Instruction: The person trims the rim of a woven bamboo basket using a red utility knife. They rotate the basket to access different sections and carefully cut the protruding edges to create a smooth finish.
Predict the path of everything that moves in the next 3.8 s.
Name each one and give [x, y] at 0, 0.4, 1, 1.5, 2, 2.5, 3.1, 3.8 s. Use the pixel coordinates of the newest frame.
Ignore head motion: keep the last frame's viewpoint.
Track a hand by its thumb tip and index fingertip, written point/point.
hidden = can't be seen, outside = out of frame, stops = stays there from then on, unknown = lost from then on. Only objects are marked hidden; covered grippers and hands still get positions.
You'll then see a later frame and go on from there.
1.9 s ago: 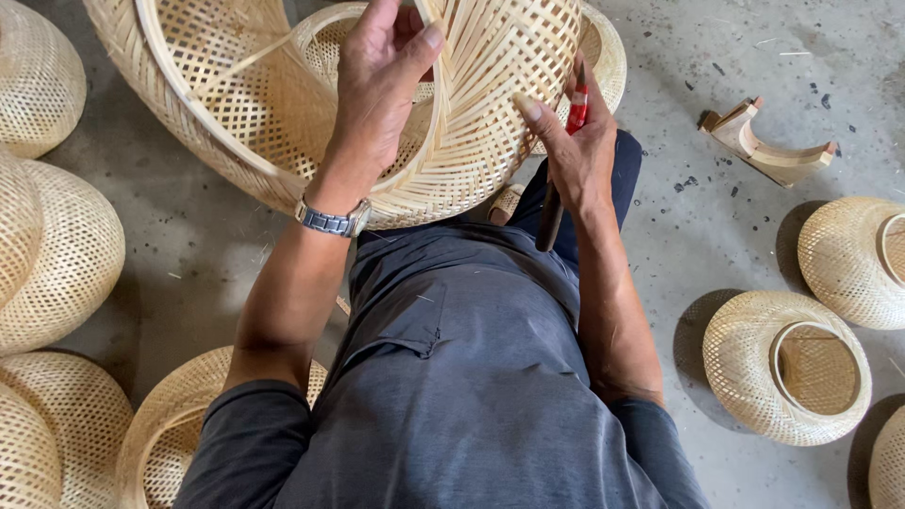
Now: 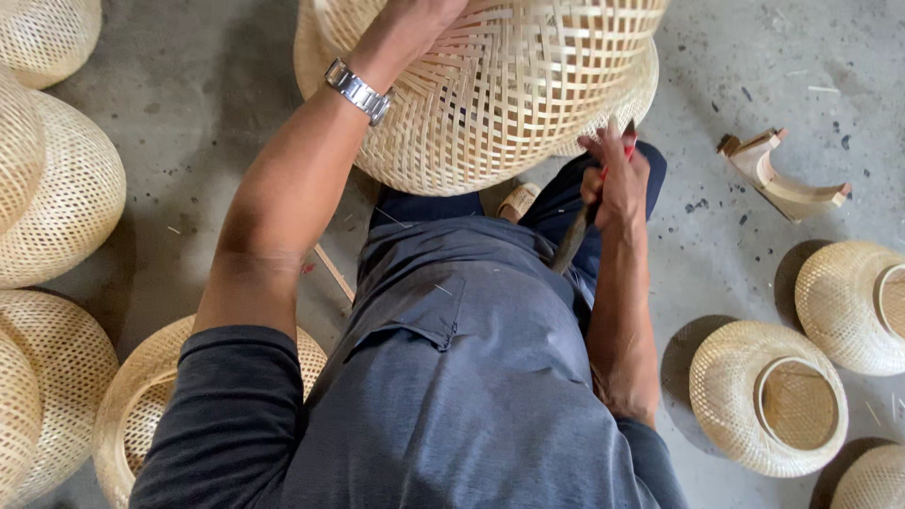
large woven bamboo basket: hidden [546, 56] [523, 60] [551, 61] [581, 84] [607, 78] [591, 78] [569, 70]
red utility knife: [594, 198] [608, 210] [595, 243] [718, 217] [736, 232] [752, 241] [738, 230] [747, 219]
right hand: [615, 127]/[597, 133] [629, 152]/[619, 152] [681, 133]/[659, 109] [802, 147]/[749, 159] [780, 170]/[786, 140] [723, 182]/[824, 173] [716, 186]/[808, 167] [715, 179]/[813, 158]

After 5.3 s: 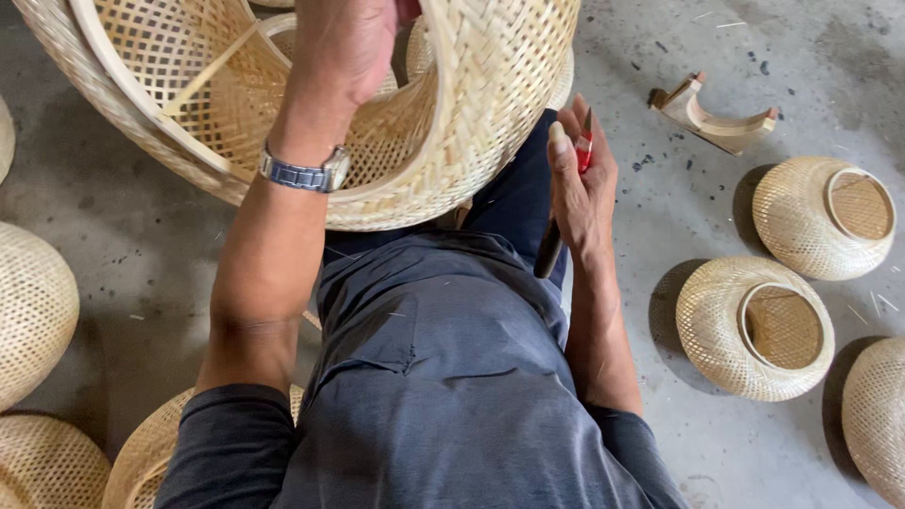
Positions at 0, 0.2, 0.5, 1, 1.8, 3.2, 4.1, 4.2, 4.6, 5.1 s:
large woven bamboo basket: hidden [302, 100] [284, 110] [280, 115] [247, 131] [240, 142] stops
red utility knife: [571, 187] [545, 177] [530, 176] [520, 180] [535, 187] [459, 185] stops
right hand: [558, 134]/[582, 101] [512, 145]/[545, 95] [479, 151]/[525, 91] [476, 152]/[515, 97] [555, 142]/[535, 125] [441, 179]/[441, 153] [439, 178]/[442, 153] stops

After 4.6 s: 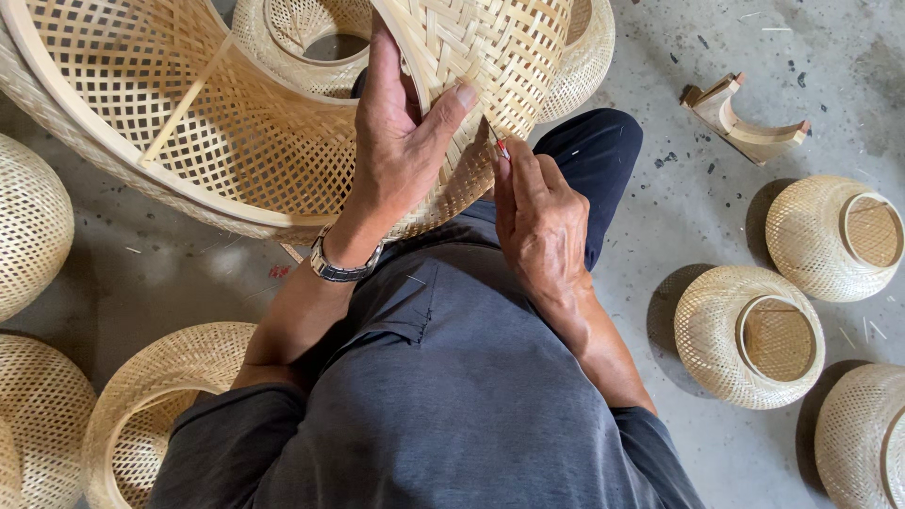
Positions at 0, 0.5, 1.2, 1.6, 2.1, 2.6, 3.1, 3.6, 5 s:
left hand: [467, 90]/[411, 10] [467, 97]/[411, 16] [471, 105]/[415, 22] [472, 106]/[414, 23] [439, 95]/[398, 19] [391, 78]/[364, 8] [424, 98]/[378, 12] [438, 106]/[377, 24] [413, 103]/[392, 39]
right hand: [500, 161]/[507, 137] [501, 161]/[508, 144] [508, 156]/[514, 140] [507, 156]/[513, 142] [504, 179]/[512, 151] [484, 176]/[497, 137] [477, 171]/[490, 145] [475, 172]/[494, 145] [481, 167]/[497, 149]

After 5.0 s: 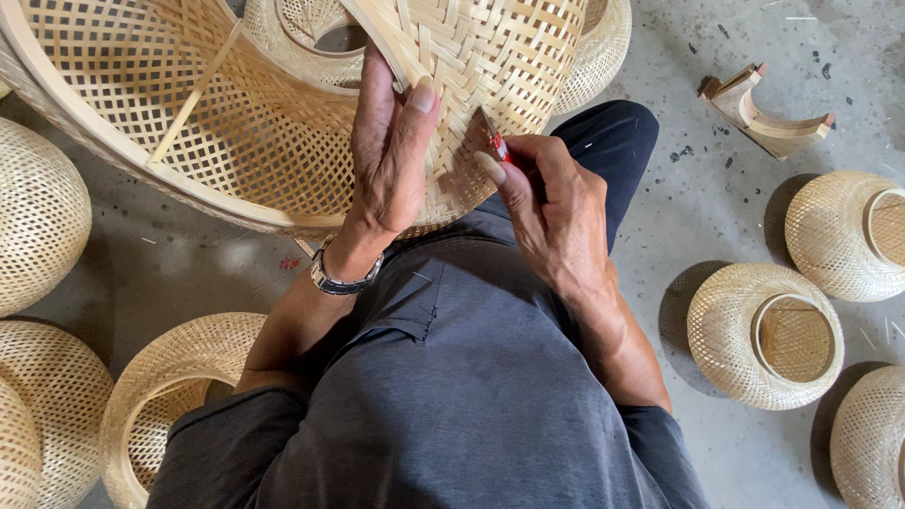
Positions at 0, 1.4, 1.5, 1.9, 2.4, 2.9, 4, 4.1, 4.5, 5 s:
red utility knife: [511, 165] [520, 170] [520, 170] [521, 168] [533, 175] [533, 168] [516, 162] [513, 163] [521, 166] [533, 169]
left hand: [423, 96]/[402, 29] [464, 115]/[418, 47] [466, 117]/[421, 49] [469, 118]/[424, 61] [468, 120]/[429, 62] [466, 128]/[424, 60] [461, 111]/[423, 57] [464, 112]/[424, 60] [464, 111]/[420, 53] [458, 107]/[418, 54]
right hand: [491, 163]/[508, 144] [504, 164]/[511, 140] [503, 164]/[509, 144] [500, 164]/[514, 139] [484, 178]/[497, 115] [481, 169]/[496, 118] [504, 157]/[509, 129] [503, 161]/[510, 129] [505, 158]/[510, 140] [523, 164]/[518, 149]

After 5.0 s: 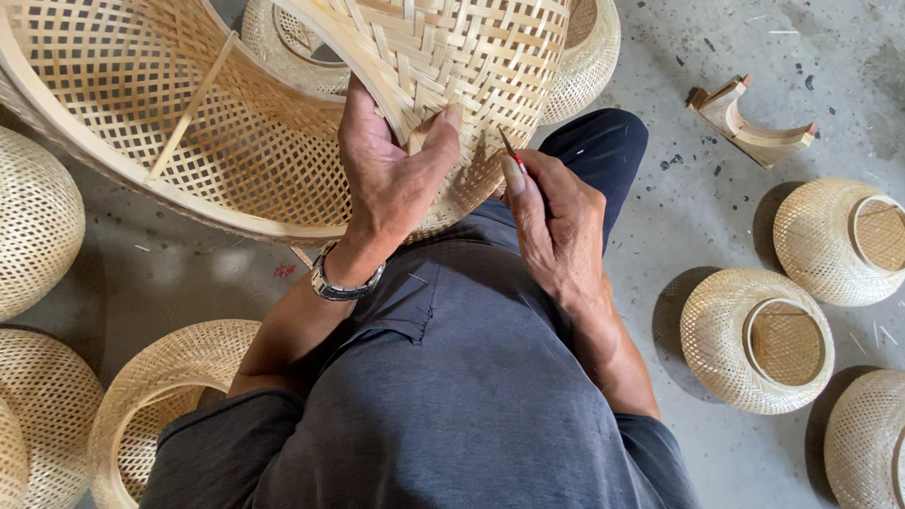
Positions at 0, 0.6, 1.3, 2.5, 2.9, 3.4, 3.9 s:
left hand: [451, 115]/[413, 64] [460, 118]/[421, 66] [447, 104]/[418, 78] [449, 111]/[439, 76] [451, 110]/[442, 80] [470, 116]/[446, 80] [469, 118]/[448, 82]
right hand: [515, 171]/[511, 156] [496, 157]/[505, 134] [489, 172]/[502, 149] [501, 157]/[513, 126] [507, 157]/[516, 125] [502, 165]/[514, 130] [496, 164]/[511, 131]

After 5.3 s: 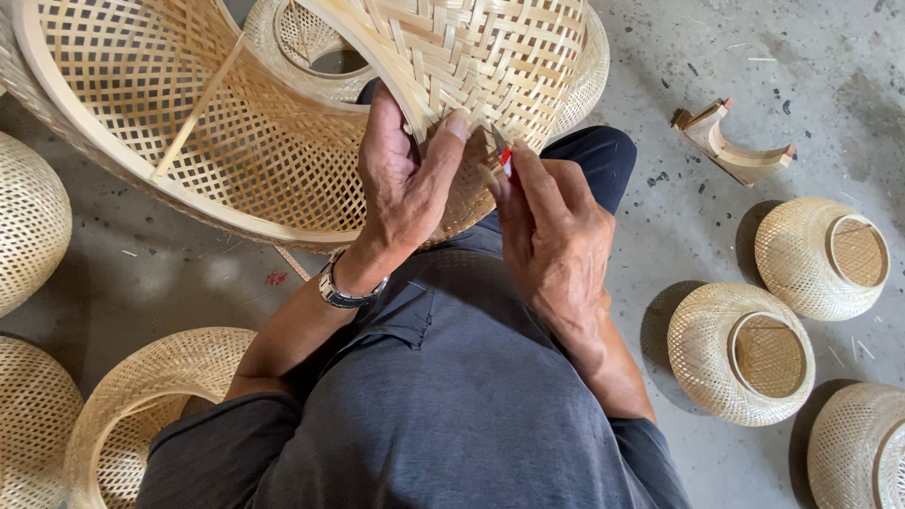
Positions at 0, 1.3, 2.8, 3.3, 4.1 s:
red utility knife: [516, 178] [527, 172] [526, 170] [524, 168] [534, 157]
left hand: [457, 118]/[440, 87] [470, 126]/[457, 93] [476, 135]/[462, 106] stops
right hand: [495, 179]/[516, 144] [506, 175]/[522, 136] [511, 170]/[524, 134] [509, 172]/[528, 133] [519, 161]/[538, 125]

